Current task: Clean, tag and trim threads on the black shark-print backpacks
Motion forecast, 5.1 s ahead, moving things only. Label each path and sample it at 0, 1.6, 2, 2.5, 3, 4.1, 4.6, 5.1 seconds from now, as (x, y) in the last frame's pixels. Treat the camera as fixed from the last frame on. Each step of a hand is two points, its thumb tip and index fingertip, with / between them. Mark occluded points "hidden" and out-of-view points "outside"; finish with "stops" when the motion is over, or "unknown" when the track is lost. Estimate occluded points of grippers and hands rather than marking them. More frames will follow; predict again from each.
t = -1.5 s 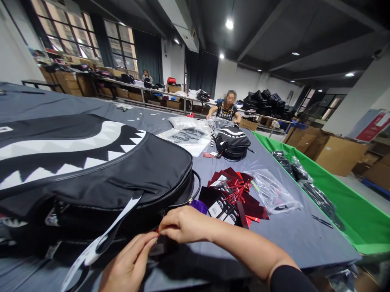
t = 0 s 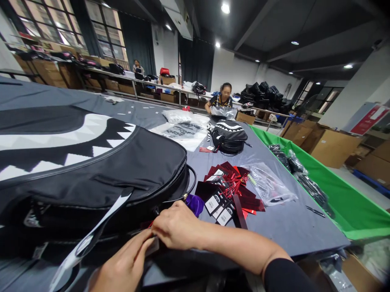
black shark-print backpack: (85, 172) (85, 172) (85, 172) (85, 172) (85, 172) (87, 169) (77, 169) (68, 169)
bunch of red hang tags: (229, 192) (229, 192) (229, 192) (229, 192) (229, 192) (218, 178) (173, 149) (169, 157)
hang tag with red loop: (153, 244) (138, 253) outside outside (147, 238) outside stops
left hand: (149, 241)/(154, 235) (146, 241)/(149, 237) (146, 240)/(146, 240) (152, 238)/(155, 233) (159, 233)/(161, 217) (141, 236)/(141, 221) unknown
right hand: (151, 237)/(155, 234) (152, 233)/(147, 231) (152, 233)/(147, 232) (156, 231)/(153, 227) (176, 221)/(170, 213) (220, 158)/(224, 165) (174, 134)/(178, 140) (184, 157)/(188, 150)

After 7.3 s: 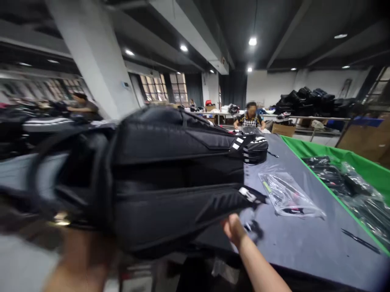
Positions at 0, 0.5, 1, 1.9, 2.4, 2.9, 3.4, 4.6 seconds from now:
black backpack with red corners: (165, 178) (228, 247) (226, 228) (224, 228) (222, 236) (218, 230) (209, 215) (213, 219)
purple cloth: (204, 201) (204, 201) (204, 201) (204, 201) (204, 201) (204, 201) (204, 201) (277, 202)
right hand: (224, 206)/(218, 202) (254, 214)/(254, 203) (226, 228)/(221, 226) (254, 246)/(264, 225) (260, 239)/(262, 225) (256, 239)/(258, 224) (249, 226)/(247, 227) (275, 203)/(277, 203)

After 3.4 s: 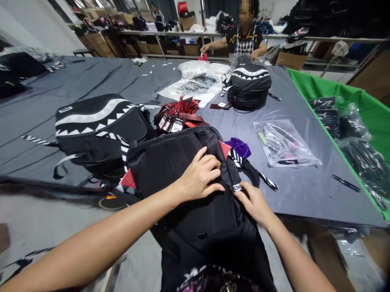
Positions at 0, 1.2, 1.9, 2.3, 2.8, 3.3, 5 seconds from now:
black backpack with red corners: (186, 185) (193, 186) (185, 181) (189, 179) (192, 180) (192, 179) (191, 188)
purple cloth: (238, 148) (274, 161) (229, 179) (229, 175) (235, 180) (236, 178) (268, 211)
left hand: (227, 188)/(218, 179) (227, 183)/(222, 171) (219, 177)/(222, 173) (221, 175)/(223, 171) stops
right hand: (238, 191)/(236, 190) (273, 164)/(275, 163) (226, 181)/(223, 172) (229, 183)/(231, 164) (232, 185)/(235, 165) (228, 185)/(232, 166) (264, 207)/(260, 211)

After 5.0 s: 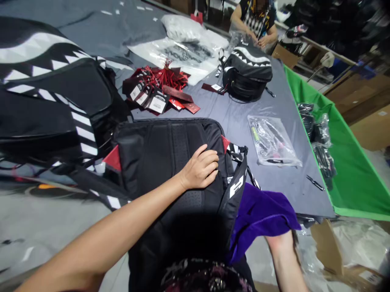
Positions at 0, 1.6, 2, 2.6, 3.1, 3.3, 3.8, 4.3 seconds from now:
black backpack with red corners: (177, 187) (176, 175) (180, 179) (180, 177) (179, 179) (184, 178) (167, 198) (207, 265)
purple cloth: (263, 215) (228, 171) (225, 170) (233, 173) (225, 173) (245, 159) (231, 132) (231, 132)
left hand: (216, 171)/(217, 169) (214, 170)/(217, 168) (215, 169)/(219, 166) (214, 170)/(219, 168) (215, 169)/(219, 167) (218, 173)/(216, 165) (205, 181)/(193, 168) (236, 233)/(222, 236)
right hand: (256, 208)/(250, 210) (219, 165)/(220, 163) (222, 166)/(220, 165) (228, 177)/(228, 177) (225, 173)/(222, 170) (245, 156)/(240, 154) (215, 219)/(197, 207) (254, 260)/(239, 250)

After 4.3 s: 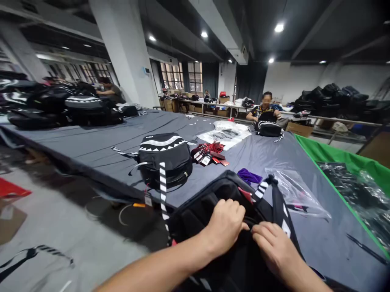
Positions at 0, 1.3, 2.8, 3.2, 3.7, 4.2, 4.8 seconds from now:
black backpack with red corners: (229, 231) (220, 224) (227, 229) (234, 210) (234, 212) (234, 216) (227, 219)
clear plastic bag of tools: (297, 193) (297, 193) (297, 193) (297, 193) (290, 188) (289, 188) (286, 184)
left hand: (246, 216)/(237, 212) (231, 198)/(244, 174) (231, 196)/(238, 176) (230, 193)/(236, 177) (230, 194)/(235, 177) stops
right hand: (257, 236)/(249, 231) (232, 205)/(233, 211) (233, 201)/(232, 182) (292, 208)/(287, 204) (276, 197)/(280, 189) (300, 200)/(296, 201) (274, 197)/(276, 200)

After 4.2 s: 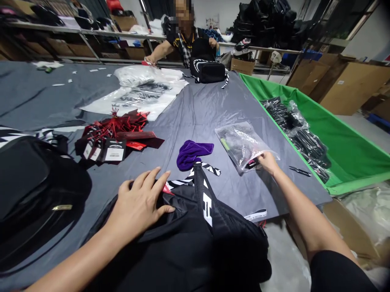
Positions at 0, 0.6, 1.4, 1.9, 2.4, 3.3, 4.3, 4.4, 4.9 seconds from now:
black backpack with red corners: (180, 239) (165, 260) (165, 245) (161, 250) (160, 263) (148, 271) (140, 268) stops
purple cloth: (193, 153) (193, 153) (186, 150) (182, 154) (236, 180) (173, 200) (160, 197) (179, 192) (162, 196)
left hand: (169, 202)/(166, 174) (170, 205)/(165, 174) (169, 203)/(164, 173) (170, 205)/(165, 173) (165, 205)/(157, 173) (151, 200)/(152, 177) (148, 199)/(151, 177) stops
right hand: (255, 157)/(251, 158) (230, 169)/(232, 170) (203, 148)/(205, 148) (204, 147)/(205, 152) (250, 162)/(245, 159) (167, 232)/(161, 220) (178, 209)/(177, 207) (195, 188)/(196, 188) (162, 230)/(164, 219)

